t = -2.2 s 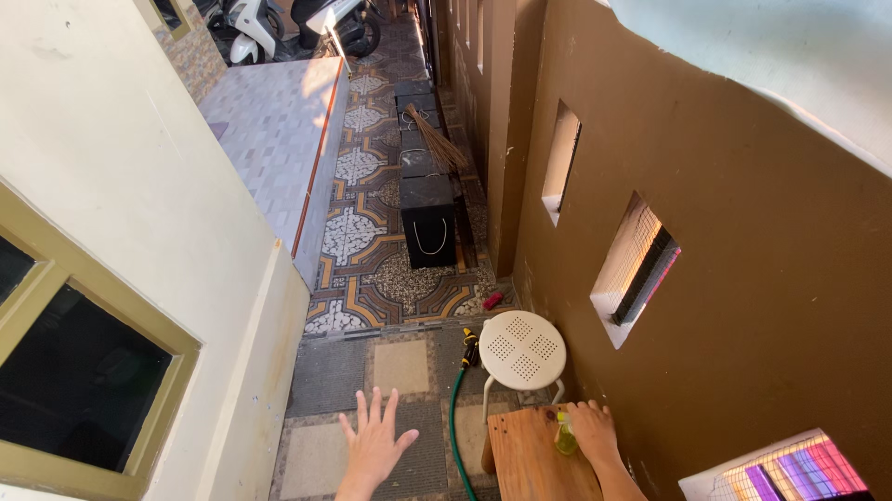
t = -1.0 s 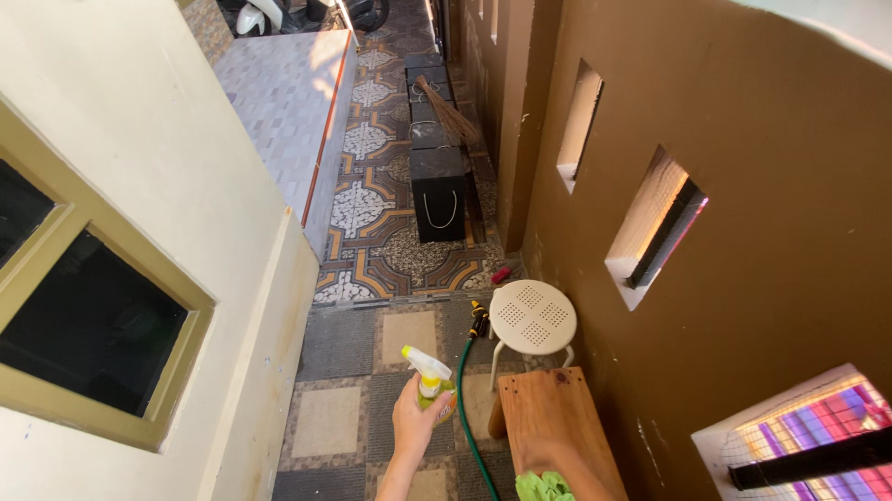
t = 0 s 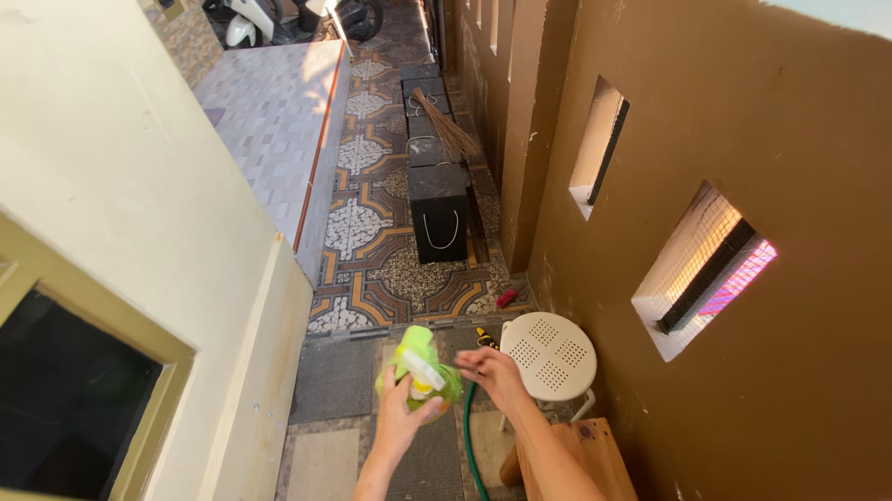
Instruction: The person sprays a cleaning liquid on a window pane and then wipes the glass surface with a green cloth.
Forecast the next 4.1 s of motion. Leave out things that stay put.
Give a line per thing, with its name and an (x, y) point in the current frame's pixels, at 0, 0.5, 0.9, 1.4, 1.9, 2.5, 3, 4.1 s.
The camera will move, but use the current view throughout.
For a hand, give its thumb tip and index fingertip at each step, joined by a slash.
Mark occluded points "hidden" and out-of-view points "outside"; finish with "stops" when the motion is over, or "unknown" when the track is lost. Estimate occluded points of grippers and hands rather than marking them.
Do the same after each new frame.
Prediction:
yellow spray bottle: (424, 385) (369, 369) (363, 372) (358, 379) (334, 391) (290, 454) (288, 464) (313, 462)
green cloth: (421, 356) (372, 339) (371, 343) (365, 349) (341, 354) (303, 402) (303, 415) (329, 402)
white round perforated stool: (548, 358) (552, 367) (550, 356) (547, 333) (535, 260) (601, 388) (641, 423) (651, 446)
left hand: (442, 401)/(426, 372) (380, 373)/(369, 354) (374, 376)/(366, 359) (369, 385)/(360, 368) (351, 395)/(336, 373) (309, 453)/(295, 421) (310, 467)/(299, 433) (334, 467)/(324, 429)
right hand: (480, 365)/(473, 359) (561, 390)/(562, 393) (554, 383)/(551, 385) (542, 356)/(548, 351) (548, 305)/(555, 295) (631, 447)/(636, 428) (663, 481)/(670, 461) outside/(686, 488)

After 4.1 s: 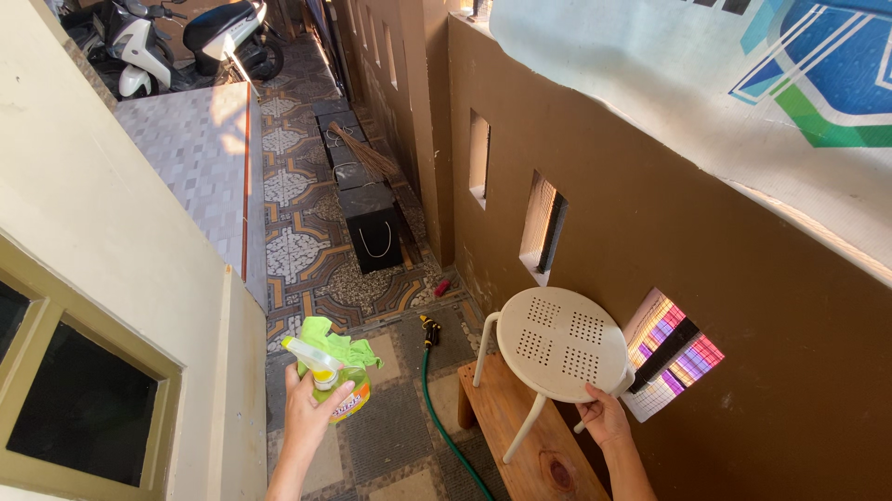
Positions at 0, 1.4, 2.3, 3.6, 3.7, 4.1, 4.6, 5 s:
yellow spray bottle: (334, 387) (336, 389) (364, 382) (387, 356) (364, 361) (264, 354) (178, 342) (192, 330)
green cloth: (339, 345) (340, 349) (372, 341) (319, 362) (254, 385) outside outside outside
left hand: (350, 386)/(338, 366) (350, 389)/(338, 367) (379, 380)/(370, 359) (343, 359)/(313, 345) (275, 387)/(255, 381) (12, 482)/outside outside outside
right hand: (587, 379)/(589, 372) (588, 375)/(599, 368) (492, 329)/(490, 304) (368, 332)/(365, 329) (343, 336)/(343, 331) (223, 316)/(216, 309) (123, 318)/(130, 325) (138, 318)/(141, 324)

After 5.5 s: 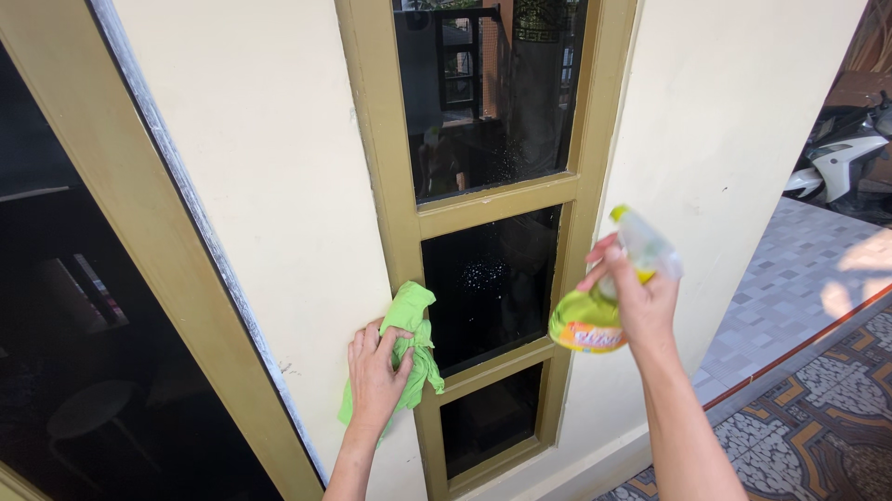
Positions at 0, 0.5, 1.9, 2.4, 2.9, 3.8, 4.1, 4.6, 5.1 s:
yellow spray bottle: (602, 298) (589, 245) outside outside (553, 396) (598, 435) outside outside outside
green cloth: (407, 345) (406, 349) (409, 348) (406, 348) (407, 350) (413, 357) (456, 381) outside outside
left hand: (411, 352)/(406, 336) (413, 354)/(407, 337) (415, 354)/(410, 339) (413, 355)/(407, 340) (412, 356)/(406, 340) (424, 359)/(413, 348) (474, 387)/(448, 376) outside outside
right hand: (612, 247)/(600, 250) (598, 177)/(585, 184) (539, 487)/(539, 490) (540, 455)/(535, 447) (544, 351)/(538, 347) (613, 377)/(612, 354) (715, 499)/(714, 473) outside outside

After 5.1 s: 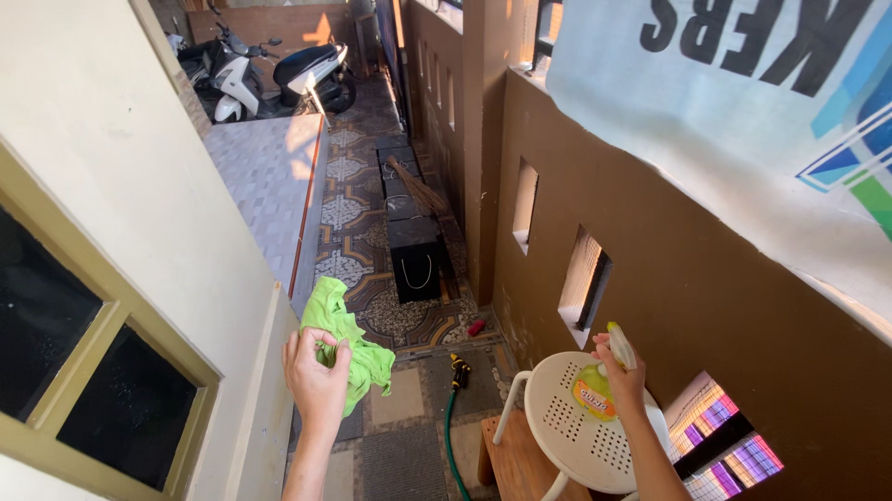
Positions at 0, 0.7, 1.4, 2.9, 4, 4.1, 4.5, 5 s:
green cloth: (346, 344) (372, 334) (385, 337) (282, 366) outside outside (62, 195) outside
left hand: (345, 342)/(329, 347) (372, 333)/(357, 338) (384, 337)/(369, 342) (211, 381)/(222, 377) outside outside (72, 204)/(0, 169) outside
right hand: (600, 346)/(600, 337) (603, 360)/(621, 339) (613, 355)/(639, 334) (310, 340)/(307, 338) outside outside (53, 191)/(12, 164) outside

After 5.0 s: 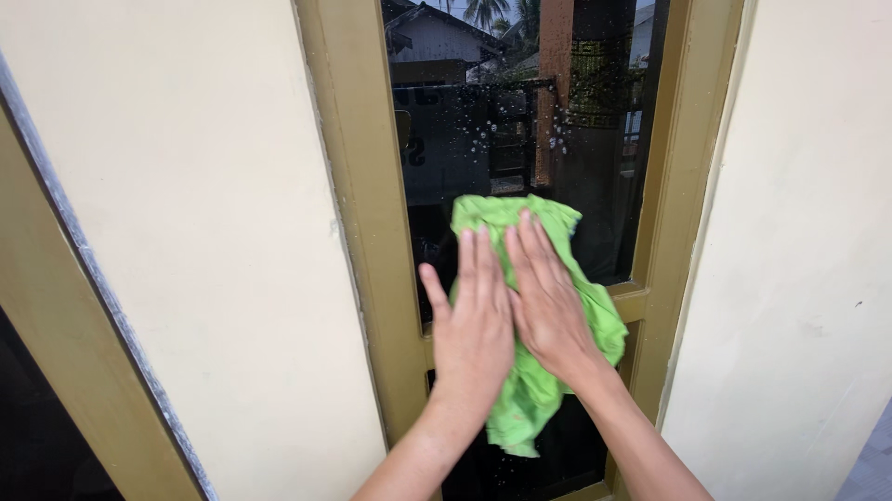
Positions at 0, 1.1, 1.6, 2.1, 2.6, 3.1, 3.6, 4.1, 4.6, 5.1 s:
green cloth: (532, 303) (583, 156) (568, 282) (511, 280) (493, 105) (588, 99) (601, 155) (557, 264) (500, 84) (495, 257)
left hand: (503, 301)/(491, 248) (589, 99)/(565, 36) (570, 273)/(580, 219) (484, 284)/(478, 227) (452, 115)/(426, 37) (568, 86)/(560, 23) (583, 162)/(585, 101) (514, 289)/(525, 240) (429, 94)/(418, 32) (445, 301)/(439, 237)
right hand: (511, 286)/(517, 227) (596, 87)/(615, 32) (574, 249)/(613, 206) (496, 247)/(503, 198) (435, 58)/outside (568, 53)/outside (581, 134)/(613, 83) (538, 249)/(564, 202) (455, 53)/(450, 4) (466, 252)/(454, 208)

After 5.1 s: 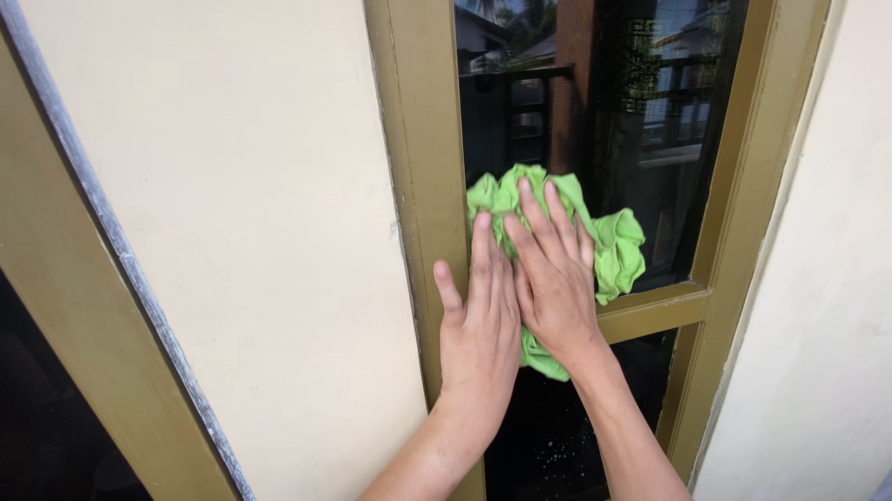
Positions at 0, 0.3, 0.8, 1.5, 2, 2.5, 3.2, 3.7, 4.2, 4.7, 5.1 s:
green cloth: (551, 257) (555, 294) (530, 384) (660, 328) (575, 370) (535, 374) (653, 344) (513, 373) (480, 168) (499, 352) (497, 304)
left hand: (493, 304)/(488, 237) (498, 359)/(491, 309) (496, 404)/(500, 333) (634, 344)/(640, 287) (501, 379)/(540, 318) (500, 387)/(503, 329) (626, 347)/(640, 291) (477, 366)/(481, 307) (413, 140)/(404, 63) (456, 367)/(445, 306) (450, 290)/(442, 220)
right hand: (519, 252)/(506, 206) (533, 312)/(506, 280) (501, 362)/(505, 315) (641, 314)/(654, 275) (529, 334)/(559, 298) (507, 357)/(517, 310) (649, 318)/(658, 276) (511, 321)/(491, 262) (436, 60)/outside (453, 310)/(454, 254) (464, 224)/(461, 161)

